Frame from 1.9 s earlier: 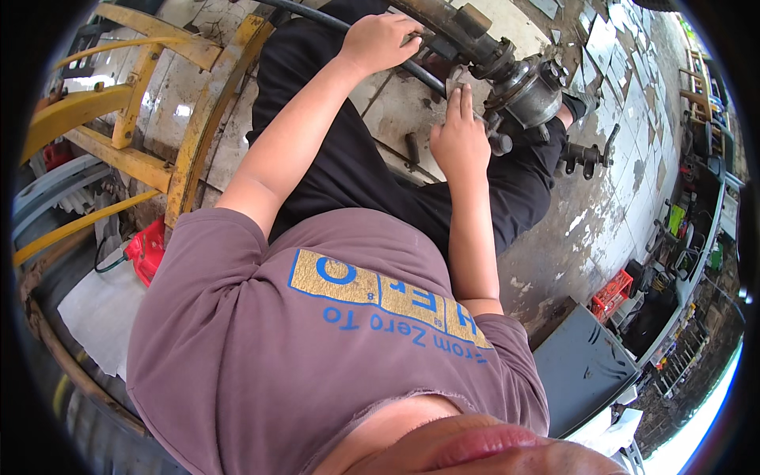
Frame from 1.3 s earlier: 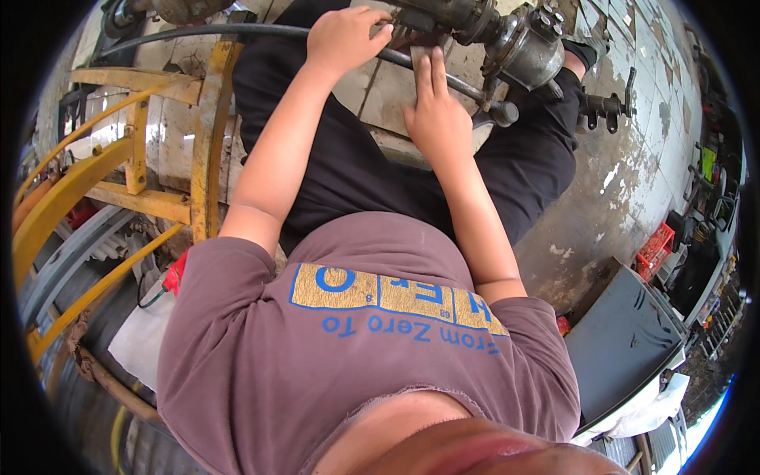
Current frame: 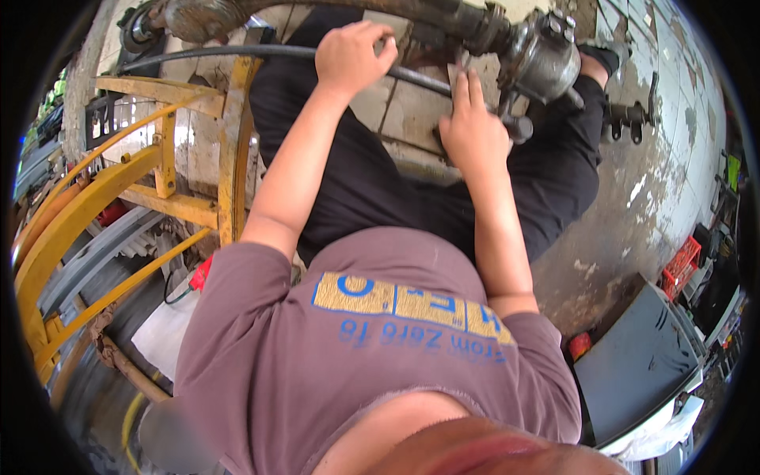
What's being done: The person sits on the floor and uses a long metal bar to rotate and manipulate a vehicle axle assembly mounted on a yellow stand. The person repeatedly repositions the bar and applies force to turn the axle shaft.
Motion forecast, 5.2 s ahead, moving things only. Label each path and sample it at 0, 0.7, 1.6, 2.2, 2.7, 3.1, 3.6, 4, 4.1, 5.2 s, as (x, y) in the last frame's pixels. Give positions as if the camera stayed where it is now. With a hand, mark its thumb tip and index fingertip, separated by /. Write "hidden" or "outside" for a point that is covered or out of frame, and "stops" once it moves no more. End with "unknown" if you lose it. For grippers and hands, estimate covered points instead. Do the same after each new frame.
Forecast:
small piece of sandpaper: (462, 69) (449, 68) (426, 90) (434, 94) (454, 87) (454, 68) (456, 66) (460, 76) (461, 70) (461, 67)
left hand: (389, 35)/(387, 29) (389, 39)/(389, 34) (390, 42)/(390, 33) (390, 43)/(389, 35) (388, 44)/(387, 35) (388, 47)/(386, 38) (395, 49)/(392, 41) stops
right hand: (451, 116)/(465, 72) (443, 115)/(445, 78) (428, 139)/(417, 101) (437, 143)/(431, 105) (441, 134)/(441, 94) (434, 113)/(452, 71) (439, 106)/(456, 69) (441, 119)/(457, 85) (443, 111)/(460, 77) (445, 108)/(462, 75)

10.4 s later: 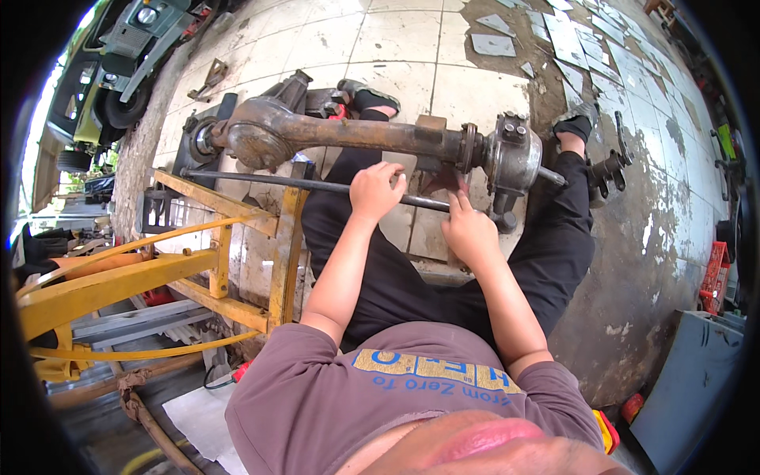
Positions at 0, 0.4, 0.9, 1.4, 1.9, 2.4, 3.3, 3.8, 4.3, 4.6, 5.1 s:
small piece of sandpaper: (458, 191) (456, 192) (453, 195) (454, 200) (445, 195) (449, 202) (455, 201) (455, 192) (438, 185) (421, 172) (440, 200)
left hand: (401, 176)/(400, 171) (402, 177)/(401, 171) (401, 177)/(399, 170) (398, 176)/(397, 170) (398, 178)/(400, 169) (439, 200)/(430, 189) (415, 209)/(421, 191) (376, 197)/(385, 167) (387, 219)/(383, 201) (397, 208)/(388, 193) (397, 217)/(385, 199)
right hand: (448, 224)/(455, 194) (446, 228)/(454, 198) (444, 230)/(452, 199) (444, 234)/(452, 203) (448, 228)/(444, 197) (462, 217)/(443, 196) (467, 221)/(450, 200) (470, 230)/(450, 206) (444, 232)/(435, 194) (425, 213)/(412, 176) (457, 236)/(433, 210)

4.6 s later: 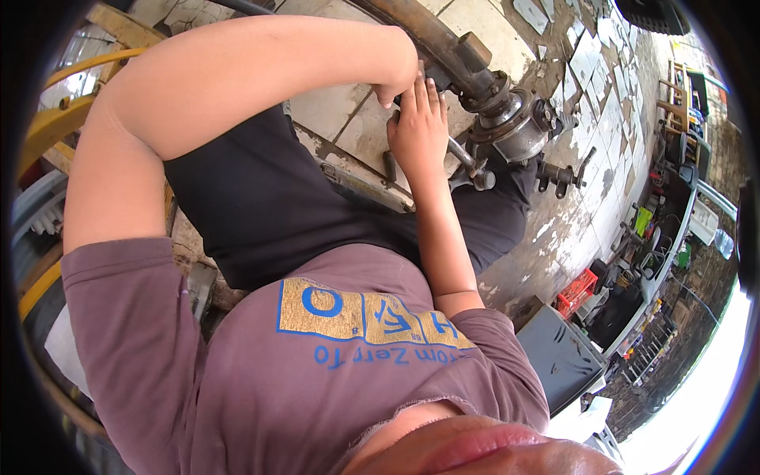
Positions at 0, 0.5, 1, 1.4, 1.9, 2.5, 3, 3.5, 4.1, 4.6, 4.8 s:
small piece of sandpaper: (423, 81) (427, 121) (428, 116) (435, 101) (434, 98) (427, 93) (440, 102) (438, 100) (435, 89) (435, 103) (431, 98)
left hand: (381, 106)/(373, 82) (372, 114)/(363, 86) (392, 106)/(363, 81) (372, 110)/(358, 84) (373, 112)/(360, 87) (369, 109)/(361, 87) (371, 108)/(371, 83) (373, 105)/(364, 84) (371, 107)/(362, 83) (366, 108)/(359, 82) (364, 111)/(358, 84)
right hand: (399, 122)/(412, 79) (424, 164)/(416, 127) (421, 145)/(415, 125) (411, 136)/(423, 106) (403, 137)/(427, 98) (407, 118)/(424, 89) (408, 139)/(432, 104) (407, 135)/(427, 103) (398, 139)/(423, 95) (401, 147)/(422, 102) (400, 145)/(423, 99)

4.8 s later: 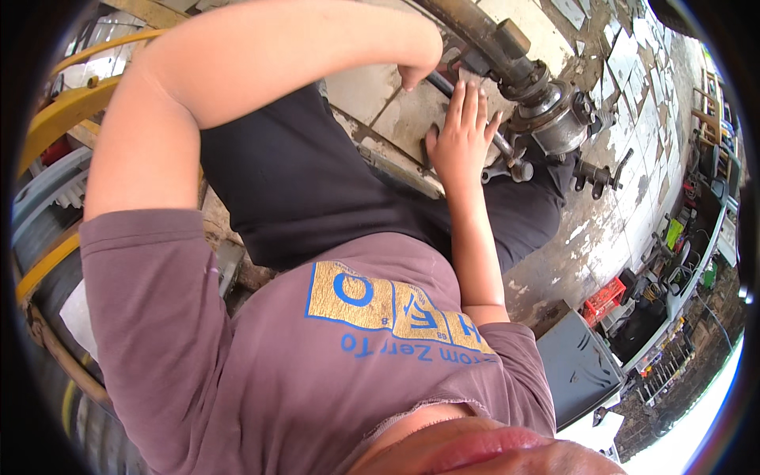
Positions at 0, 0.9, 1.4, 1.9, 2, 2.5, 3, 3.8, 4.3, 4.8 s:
small piece of sandpaper: (470, 83) (470, 74) (472, 90) (473, 75) (473, 75) (478, 87) (476, 64) (477, 67) (470, 87) (464, 116)
left hand: (402, 92)/(396, 66) (406, 91)/(398, 70) (407, 83)/(399, 67) (406, 86)/(399, 67) (404, 86)/(398, 69) (404, 83)/(400, 64) (400, 85)/(398, 64) (398, 89)/(392, 66) (394, 85)/(396, 55) (393, 86)/(391, 52)
right hand: (438, 130)/(462, 84) (439, 124)/(464, 75) (435, 135)/(463, 91) (437, 121)/(463, 75) (435, 119)/(465, 74) (436, 131)/(472, 91) (437, 111)/(469, 67) (432, 116)/(459, 72) (441, 134)/(452, 95) (453, 142)/(445, 107)

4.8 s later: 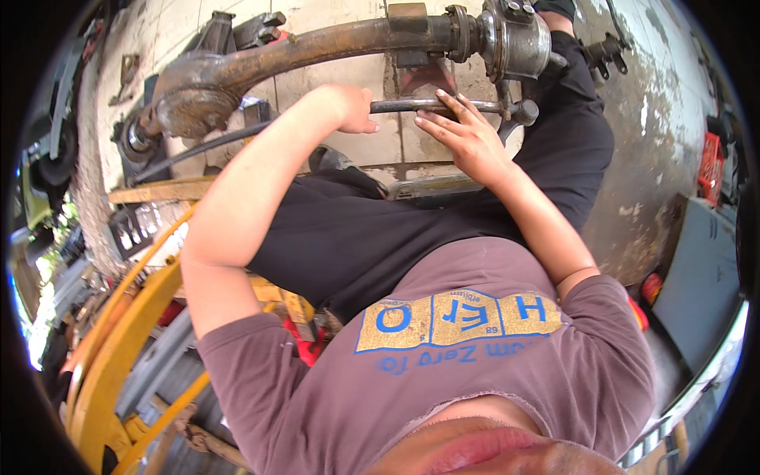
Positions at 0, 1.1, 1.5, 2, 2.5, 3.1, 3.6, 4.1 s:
small piece of sandpaper: (439, 109) (396, 89) (395, 97) (406, 94) (402, 105) (401, 108) (391, 102) (384, 96)
left hand: (375, 130)/(354, 105) (343, 140)/(334, 104) (333, 160)/(329, 122) (349, 157)/(345, 121) (341, 148)/(334, 113) (347, 151)/(338, 112) (347, 151)/(333, 111) (343, 144)/(341, 106)
right hand: (452, 135)/(417, 117) (411, 126)/(383, 96) (429, 126)/(388, 108) (425, 121)/(403, 92) (419, 125)/(403, 100) (417, 125)/(402, 104) (413, 123)/(396, 99) (412, 117)/(392, 93)

